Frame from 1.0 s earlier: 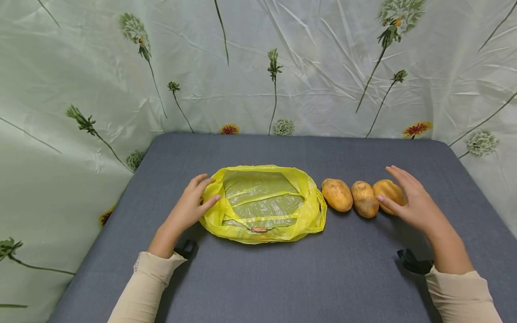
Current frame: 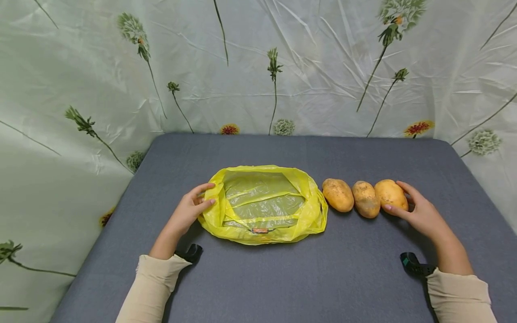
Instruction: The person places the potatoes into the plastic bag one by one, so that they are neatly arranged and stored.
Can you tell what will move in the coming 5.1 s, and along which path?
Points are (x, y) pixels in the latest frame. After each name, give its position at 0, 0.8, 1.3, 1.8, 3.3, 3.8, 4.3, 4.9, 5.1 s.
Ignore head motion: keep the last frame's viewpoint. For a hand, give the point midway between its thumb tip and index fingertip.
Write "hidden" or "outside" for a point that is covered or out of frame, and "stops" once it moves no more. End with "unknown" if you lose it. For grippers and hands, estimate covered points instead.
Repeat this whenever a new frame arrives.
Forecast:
large yellow potato: (391, 196) (397, 187) (383, 178) (349, 174) (260, 194) (246, 198) (237, 201) stops
right hand: (393, 193) (401, 185) (386, 179) (352, 175) (258, 195) (242, 199) (233, 201) (236, 196) (237, 194)

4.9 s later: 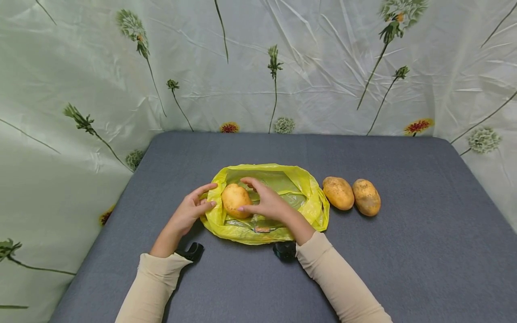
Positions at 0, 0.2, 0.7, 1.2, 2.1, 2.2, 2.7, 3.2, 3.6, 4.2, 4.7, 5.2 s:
potato with gray patches: (367, 197) (367, 197) (367, 197) (367, 197) (367, 197) (367, 197) (367, 197) (366, 198) (367, 198) (369, 195) (370, 186) (353, 180)
right hand: (237, 195) (238, 192) (250, 187) (280, 181) (330, 180) (336, 181) (361, 187) (366, 192) (366, 193) (371, 190) (371, 184) (353, 178)

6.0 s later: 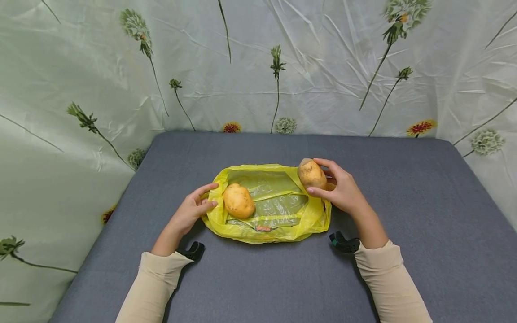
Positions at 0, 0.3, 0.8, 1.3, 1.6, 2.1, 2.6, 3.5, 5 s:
potato with gray patches: (312, 177) (299, 179) (277, 186) (266, 193) (263, 195) stops
oval brown potato: (332, 187) (332, 187) (332, 187) (332, 187) (332, 187) (332, 187) (332, 187) (332, 187) (342, 192)
right hand: (310, 176) (296, 178) (272, 185) (261, 192) (257, 193) (257, 193) (261, 190) (293, 178) (338, 186)

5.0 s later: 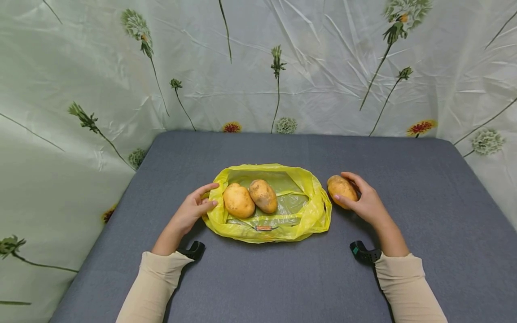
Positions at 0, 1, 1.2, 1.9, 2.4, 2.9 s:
oval brown potato: (343, 192) (342, 188) (339, 187) (322, 182) (301, 184) (291, 192)
right hand: (338, 185) (339, 184) (337, 182) (319, 179) (296, 182) (285, 190)

